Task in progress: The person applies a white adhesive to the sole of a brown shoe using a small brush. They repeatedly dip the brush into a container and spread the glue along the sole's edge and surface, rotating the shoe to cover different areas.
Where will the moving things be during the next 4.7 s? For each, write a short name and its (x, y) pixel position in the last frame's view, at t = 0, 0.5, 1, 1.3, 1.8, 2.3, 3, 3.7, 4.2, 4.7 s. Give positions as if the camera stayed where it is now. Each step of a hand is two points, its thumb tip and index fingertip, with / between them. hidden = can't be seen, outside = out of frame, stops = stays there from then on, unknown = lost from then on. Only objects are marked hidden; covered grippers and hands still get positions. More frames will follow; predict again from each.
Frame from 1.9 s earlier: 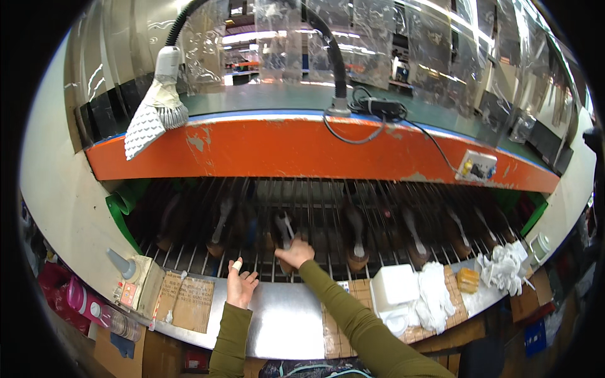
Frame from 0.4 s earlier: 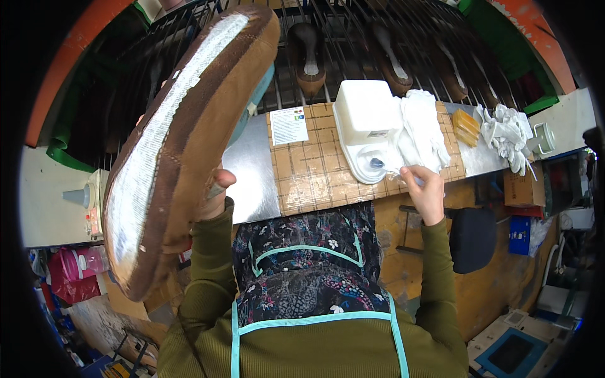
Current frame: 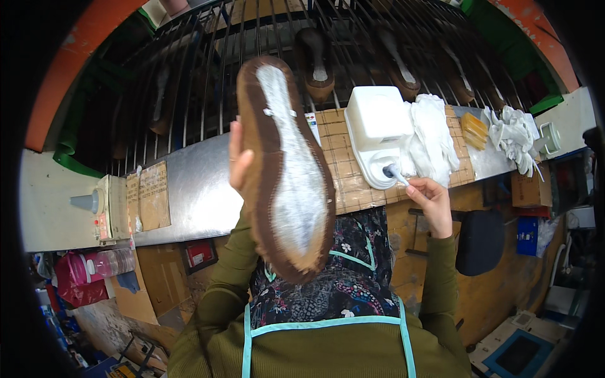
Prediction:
brown shoe on a teal last: (285, 170) (315, 154) (313, 160) (307, 159) (305, 154) (295, 142) (303, 147) (291, 129) (281, 126) (282, 130)
small white glue brush: (401, 179) (355, 151) (334, 76) (334, 66) (339, 111) (337, 141) (339, 110) (347, 153) (351, 187) (332, 142)
left hand: (280, 165)/(259, 146) (313, 161)/(299, 157) (311, 171)/(301, 169) (307, 173)/(297, 171) (301, 161)/(292, 160) (293, 146)/(282, 142) (296, 151)/(290, 150) (288, 136)/(278, 137) (286, 127)/(275, 126) (289, 132)/(278, 129)
right hand: (410, 184)/(408, 180) (365, 167)/(366, 150) (354, 97)/(352, 78) (354, 81)/(352, 63) (358, 116)/(351, 99) (357, 143)/(349, 128) (357, 119)/(351, 101) (368, 145)/(361, 128) (359, 201)/(356, 187) (346, 156)/(345, 141)

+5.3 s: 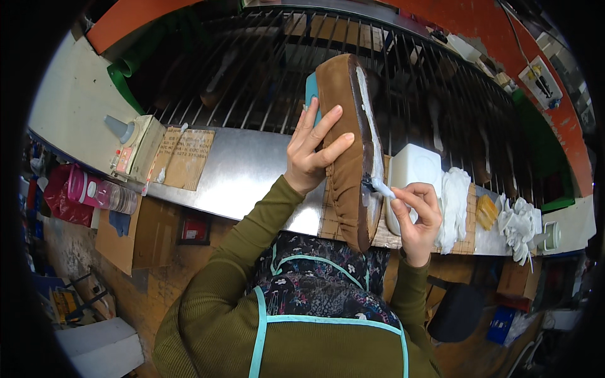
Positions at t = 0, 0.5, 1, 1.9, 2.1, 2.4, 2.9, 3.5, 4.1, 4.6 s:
brown shoe on a teal last: (348, 151) (349, 158) (351, 159) (360, 149) (365, 152) (372, 155) (377, 180) (376, 221) (341, 191) (300, 168)
small white glue brush: (383, 188) (381, 212) (387, 177) (402, 202) (408, 193) (414, 172) (408, 160) (399, 176) (420, 229) (418, 229)
left hand: (350, 150)/(351, 138) (349, 152)/(351, 130) (348, 153)/(356, 134) (353, 143)/(354, 109) (357, 145)/(356, 108) (363, 171)/(364, 118) (359, 237)/(385, 182) (353, 275)/(380, 240) (305, 215)/(336, 173) (247, 137)/(310, 130)
right hand: (392, 200)/(394, 188) (388, 226)/(390, 214) (396, 194)/(398, 182) (407, 214)/(411, 202) (412, 207)/(417, 194) (417, 189)/(422, 174) (405, 170)/(408, 154) (404, 182)/(405, 168) (424, 236)/(426, 234) (426, 232)/(423, 237)

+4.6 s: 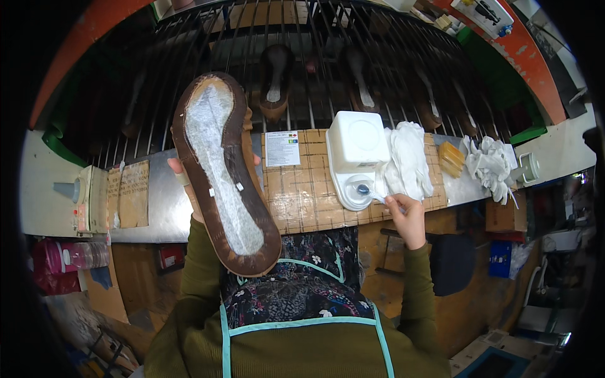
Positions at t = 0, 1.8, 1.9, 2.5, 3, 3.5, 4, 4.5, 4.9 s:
brown shoe on a teal last: (225, 175) (295, 187) (296, 184) (288, 168) (285, 176) (287, 182) (287, 188) (286, 187) (278, 183)
small white glue brush: (378, 197) (327, 133) (328, 140) (322, 140) (318, 156) (319, 120) (320, 179) (321, 149) (317, 206)
left hand: (164, 164)/(226, 131) (295, 236)/(282, 163) (294, 229)/(284, 157) (274, 168)/(288, 131) (263, 150)/(290, 138) (274, 161)/(294, 143) (266, 154)/(298, 144) (255, 158)/(290, 150) (256, 162)/(273, 147)
right hand: (388, 199)/(386, 203) (341, 145)/(343, 132) (341, 148)/(343, 135) (337, 147)/(339, 135) (335, 160)/(338, 148) (338, 134)/(342, 122) (336, 169)/(338, 159) (336, 164)/(336, 156) (327, 219)/(328, 210)

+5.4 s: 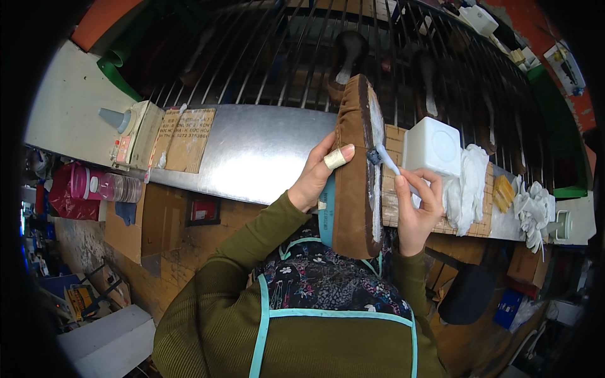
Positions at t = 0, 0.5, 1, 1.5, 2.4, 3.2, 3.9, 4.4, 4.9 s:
brown shoe on a teal last: (356, 168) (356, 162) (352, 155) (349, 155) (354, 151) (353, 164) (341, 239) (346, 247) (349, 250)
small white glue brush: (389, 162) (389, 166) (386, 196) (399, 214) (398, 195) (394, 181) (347, 208) (338, 189) (346, 190)
left hand: (351, 148)/(356, 129) (352, 142)/(357, 124) (346, 123)/(354, 114) (340, 113)/(354, 116) (346, 104)/(363, 112) (356, 112)/(385, 135) (354, 262)/(380, 248) (361, 261)/(386, 250) (364, 249)/(391, 241)
right hand: (399, 178)/(402, 170) (398, 180)/(401, 172) (394, 207)/(398, 199) (403, 225)/(406, 217) (405, 208)/(410, 198) (397, 189)/(401, 174) (350, 207)/(343, 190) (349, 192)/(344, 178) (356, 192)/(351, 180)

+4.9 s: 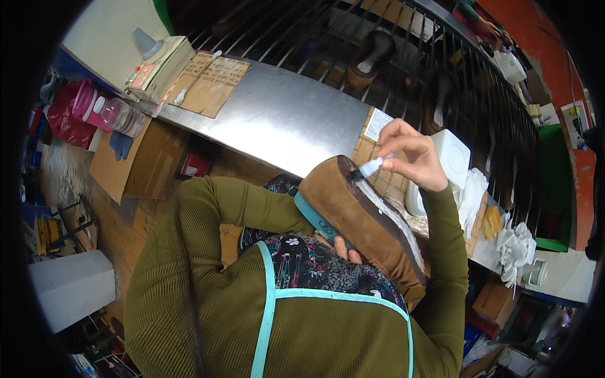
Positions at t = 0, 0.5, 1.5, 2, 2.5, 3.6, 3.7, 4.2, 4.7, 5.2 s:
brown shoe on a teal last: (361, 225) (367, 224) (373, 138) (382, 133) (389, 136) (388, 136) (385, 135) (383, 133) (374, 128) (373, 129)
small white glue brush: (371, 167) (388, 171) (447, 208) (448, 215) (460, 99) (433, 89) (445, 86) (410, 172) (451, 206) (449, 227)
left hand: (382, 223)/(398, 227) (385, 213)/(400, 223) (366, 94)/(398, 117) (361, 92)/(394, 115) (370, 94)/(403, 118) (372, 91)/(401, 113) (373, 91)/(404, 114) (368, 89)/(401, 115) (362, 90)/(396, 115) (360, 91)/(393, 115)
right hand: (380, 171)/(378, 159) (385, 181)/(384, 168) (439, 222)/(442, 222) (438, 228)/(428, 233) (454, 144)/(461, 140) (430, 122)/(436, 121) (443, 113)/(448, 114) (388, 202)/(399, 197) (428, 227)/(434, 221) (463, 194)/(470, 195)

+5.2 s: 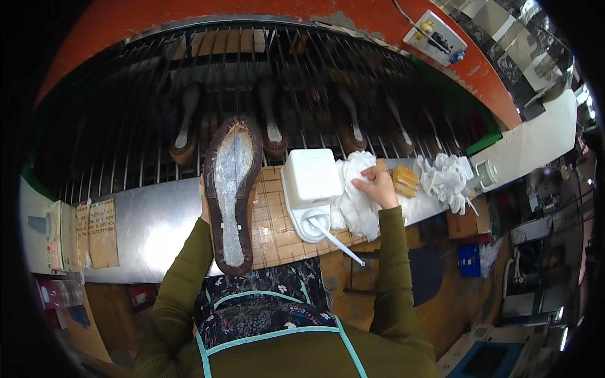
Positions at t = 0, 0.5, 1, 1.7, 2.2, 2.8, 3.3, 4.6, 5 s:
brown shoe on a teal last: (232, 192) (231, 192) (240, 190) (245, 195) (247, 192) (248, 194) (243, 192) (231, 213) (201, 210)
small white glue brush: (337, 243) (337, 243) (337, 243) (337, 243) (337, 243) (337, 243) (337, 243) (250, 223) (196, 182)
white sole-shaped filler pad: (360, 192) (362, 193) (286, 286) (238, 194) (245, 192) (246, 194) (245, 190) (232, 211) (202, 209)
left hand: (199, 169)/(243, 164) (199, 169)/(242, 164) (201, 166)/(244, 156) (208, 166)/(247, 158) (211, 170)/(248, 164) (211, 169)/(250, 159) (205, 168)/(247, 162) (182, 195)/(233, 174) (152, 201)/(201, 174)
right hand: (356, 180)/(365, 175) (371, 196)/(372, 190) (294, 270)/(295, 263) (244, 139)/(247, 138) (246, 138)/(256, 132) (242, 209)/(237, 175) (286, 262)/(292, 231) (287, 223)/(286, 214) (236, 185)/(239, 176)

